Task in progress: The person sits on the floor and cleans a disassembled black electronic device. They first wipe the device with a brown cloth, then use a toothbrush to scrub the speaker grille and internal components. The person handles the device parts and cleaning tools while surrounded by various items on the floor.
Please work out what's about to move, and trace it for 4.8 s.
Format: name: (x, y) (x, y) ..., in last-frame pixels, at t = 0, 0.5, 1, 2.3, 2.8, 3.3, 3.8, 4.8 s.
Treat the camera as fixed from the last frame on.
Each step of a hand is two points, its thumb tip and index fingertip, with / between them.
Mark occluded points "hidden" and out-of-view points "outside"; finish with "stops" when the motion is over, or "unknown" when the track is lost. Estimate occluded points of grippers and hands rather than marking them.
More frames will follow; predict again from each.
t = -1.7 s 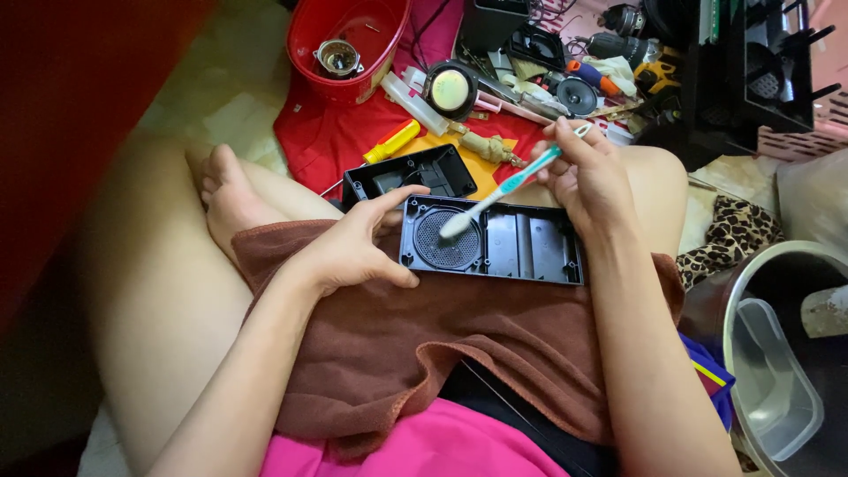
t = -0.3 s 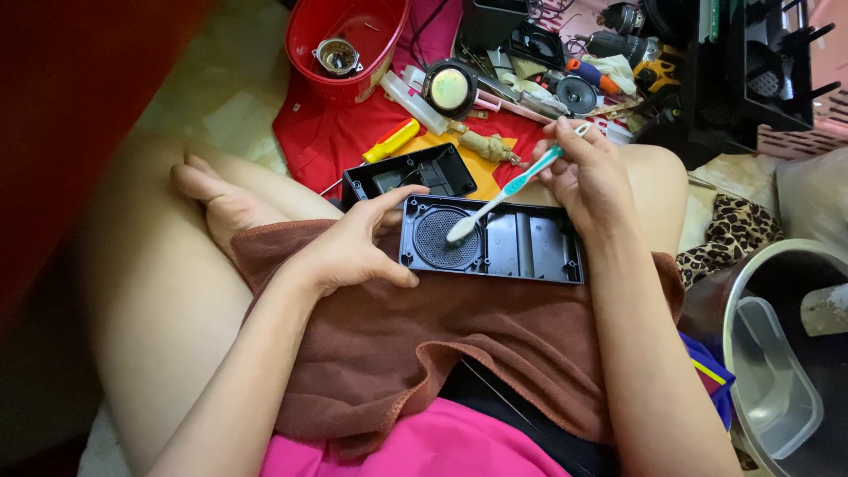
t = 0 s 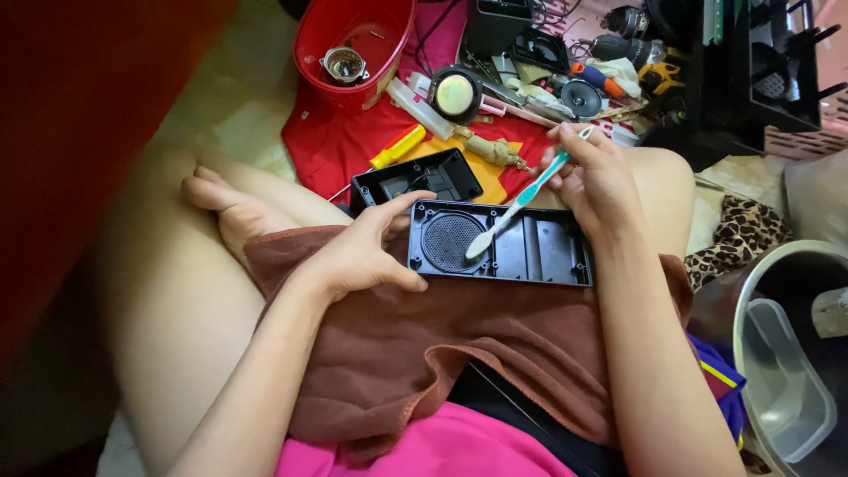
teal and white toothbrush: (529, 193) (516, 183) (519, 188) (529, 189) (528, 191) (527, 190) (520, 176) (526, 187)

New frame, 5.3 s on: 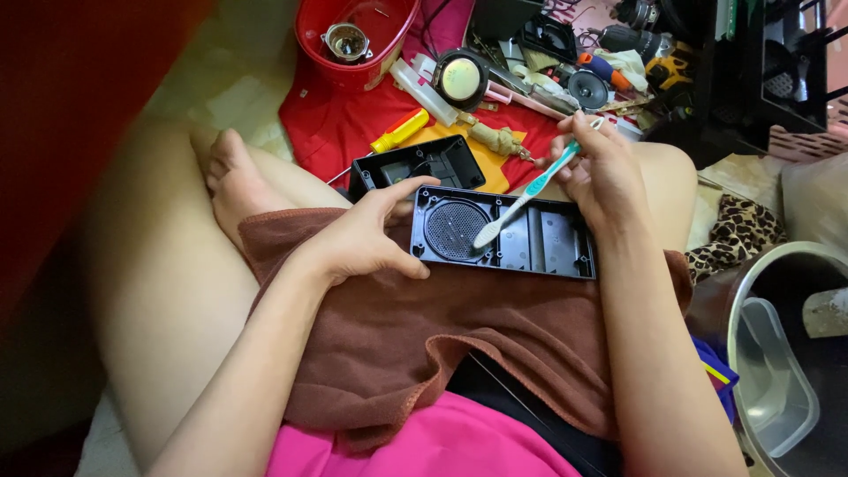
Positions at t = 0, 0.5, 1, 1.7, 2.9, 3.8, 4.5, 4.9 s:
teal and white toothbrush: (537, 186) (529, 171) (528, 171) (528, 171) (527, 171) (538, 177) stops

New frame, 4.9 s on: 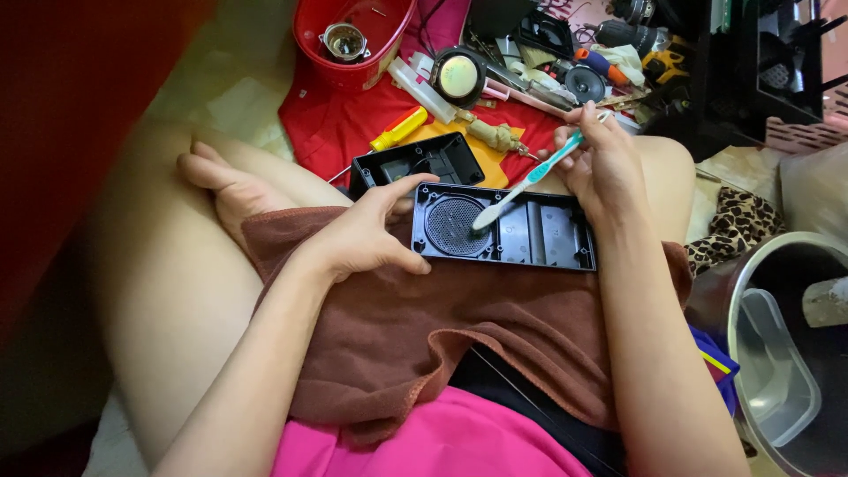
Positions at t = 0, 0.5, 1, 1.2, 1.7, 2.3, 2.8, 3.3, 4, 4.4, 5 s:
teal and white toothbrush: (539, 172) (585, 173) (568, 174) (569, 172) (572, 181) (580, 186) (569, 180) (594, 170) (586, 174) (568, 177) (567, 163)
left hand: (426, 270)/(438, 174) (417, 272)/(441, 190) stops
right hand: (594, 99)/(576, 111) (631, 97)/(605, 101) (618, 98)/(599, 106) (621, 98)/(602, 105) (615, 101)/(596, 108) (617, 100)/(592, 108) (617, 100)/(590, 105) (628, 85)/(605, 85) (615, 92)/(593, 93) (601, 96)/(581, 97) (616, 92)/(602, 92)

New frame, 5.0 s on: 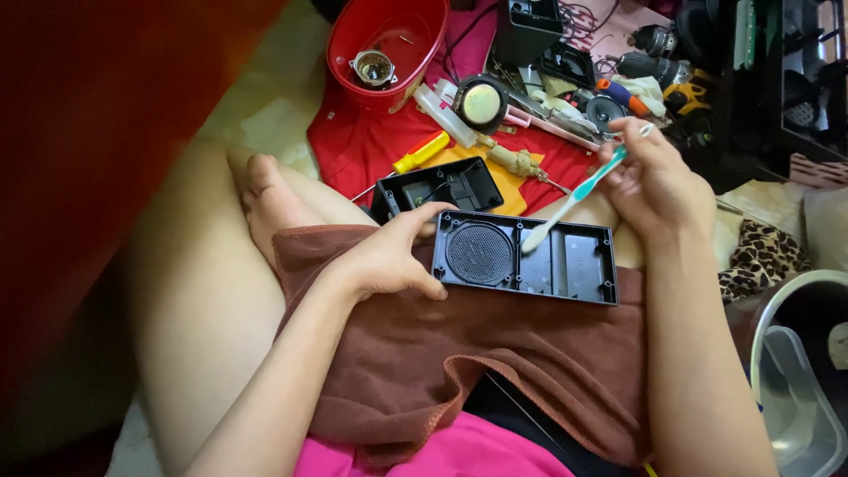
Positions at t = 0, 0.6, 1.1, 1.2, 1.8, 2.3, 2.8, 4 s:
teal and white toothbrush: (584, 189) (568, 193) (559, 201) (560, 201) (550, 193) (545, 203) (541, 203) (551, 199)
right hand: (634, 123)/(619, 122) (620, 127)/(602, 129) (602, 143)/(591, 138) (605, 141)/(590, 140) (596, 133)/(586, 138) (580, 142)/(571, 144) (578, 142)/(566, 148) (587, 140)/(577, 141)

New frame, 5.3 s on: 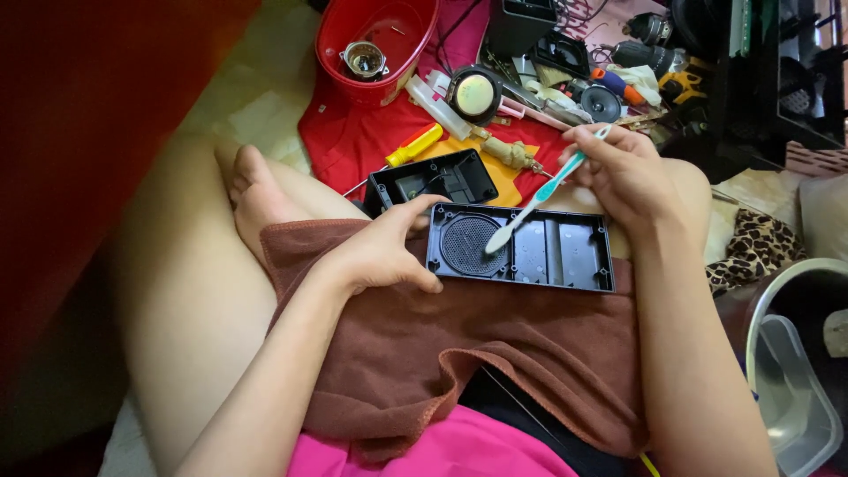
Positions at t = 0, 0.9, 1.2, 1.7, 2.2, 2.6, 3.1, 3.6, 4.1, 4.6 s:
teal and white toothbrush: (546, 191) (547, 192) (556, 183) (565, 195) (564, 197) (556, 197) (566, 191) (561, 195) (560, 194) (577, 194)

